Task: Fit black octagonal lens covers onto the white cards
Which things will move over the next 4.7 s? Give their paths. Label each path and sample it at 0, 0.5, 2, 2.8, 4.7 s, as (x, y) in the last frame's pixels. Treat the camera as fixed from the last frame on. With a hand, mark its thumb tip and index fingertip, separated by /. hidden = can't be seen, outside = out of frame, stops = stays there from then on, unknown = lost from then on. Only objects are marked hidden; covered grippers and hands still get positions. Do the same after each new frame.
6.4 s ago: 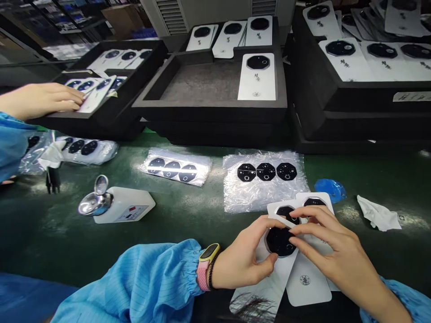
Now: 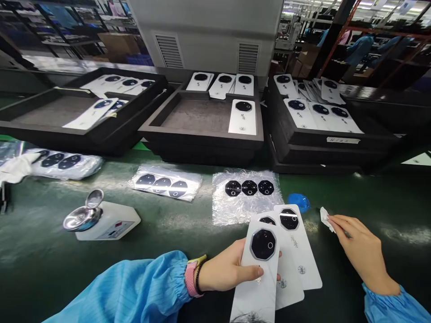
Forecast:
white card with camera holes and calligraphy: (257, 274) (253, 279) (255, 279) (255, 277) (258, 289)
black octagonal lens cover: (263, 244) (260, 252) (262, 252) (263, 253) (269, 272)
crumpled white wiping cloth: (327, 219) (262, 240) (270, 240) (325, 242) (317, 238)
left hand: (271, 274)/(281, 256) (267, 280)/(272, 271) (265, 285)/(278, 286) (266, 284)/(287, 270) (262, 291)/(247, 289)
right hand: (335, 219)/(325, 220) (270, 261)/(255, 248) (280, 254)/(264, 243) (328, 246)/(319, 248) (278, 270)/(276, 276)

